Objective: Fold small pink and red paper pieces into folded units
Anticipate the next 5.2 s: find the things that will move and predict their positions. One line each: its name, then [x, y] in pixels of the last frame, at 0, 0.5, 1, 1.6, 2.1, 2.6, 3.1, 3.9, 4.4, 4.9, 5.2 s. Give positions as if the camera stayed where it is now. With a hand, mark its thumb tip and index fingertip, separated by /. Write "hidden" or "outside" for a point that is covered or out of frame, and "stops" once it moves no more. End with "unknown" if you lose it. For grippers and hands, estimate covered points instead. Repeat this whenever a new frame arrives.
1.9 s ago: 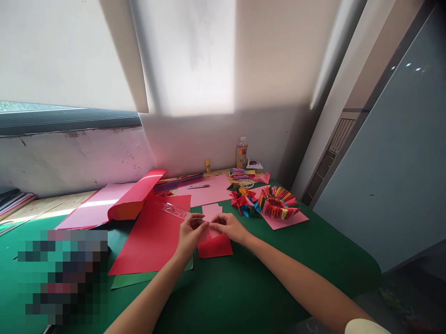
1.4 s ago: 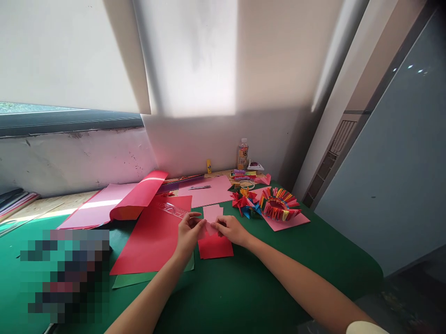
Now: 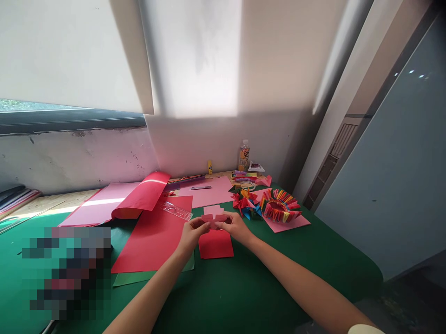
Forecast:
left hand: [211, 223]/[212, 222] [213, 225]/[213, 223] [213, 225]/[212, 224] [210, 224]/[210, 222] [208, 223]/[206, 216] [205, 222]/[204, 215] [209, 221]/[203, 216] [213, 224]/[208, 220] [215, 225]/[209, 220] [209, 219]/[206, 223] [209, 220]/[205, 225]

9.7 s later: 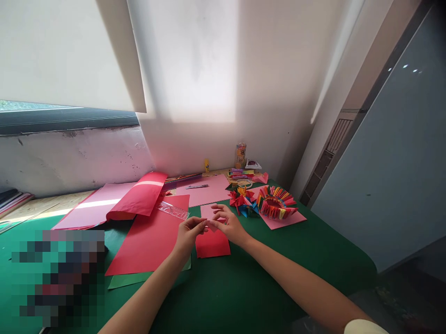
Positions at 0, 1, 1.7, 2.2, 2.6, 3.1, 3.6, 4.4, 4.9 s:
left hand: [207, 222]/[207, 221] [208, 222]/[208, 224] [206, 220]/[204, 220] [209, 222]/[208, 221] [208, 222]/[206, 222] [206, 221]/[206, 222] [208, 222]/[204, 218] [208, 222]/[203, 217] [203, 219]/[197, 214]
right hand: [210, 221]/[212, 225] [210, 222]/[212, 225] [212, 219]/[211, 214] [212, 221]/[209, 218] [216, 222]/[210, 222] [217, 226]/[207, 227] [211, 221]/[211, 225] [209, 223]/[211, 227] [210, 225]/[207, 225]

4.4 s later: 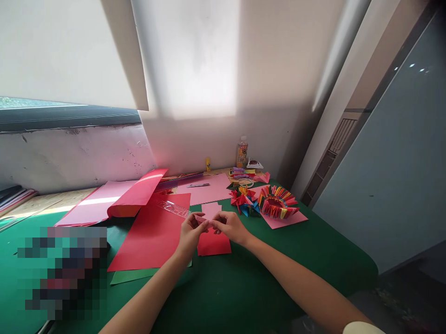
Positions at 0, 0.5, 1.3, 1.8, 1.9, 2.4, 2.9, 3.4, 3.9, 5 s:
left hand: [209, 220]/[204, 216] [204, 217]/[198, 212] [206, 217]/[200, 213] [206, 217]/[200, 213] [207, 217]/[201, 213] [208, 219]/[205, 216] [212, 223]/[213, 222] [209, 220]/[208, 219] stops
right hand: [210, 221]/[212, 226] [212, 223]/[209, 223] [211, 221]/[212, 222] [210, 221]/[214, 219] [211, 222]/[215, 218] [212, 222]/[213, 217] [214, 218]/[213, 212] [210, 222]/[211, 218] [211, 220]/[212, 219] [213, 219]/[214, 216]

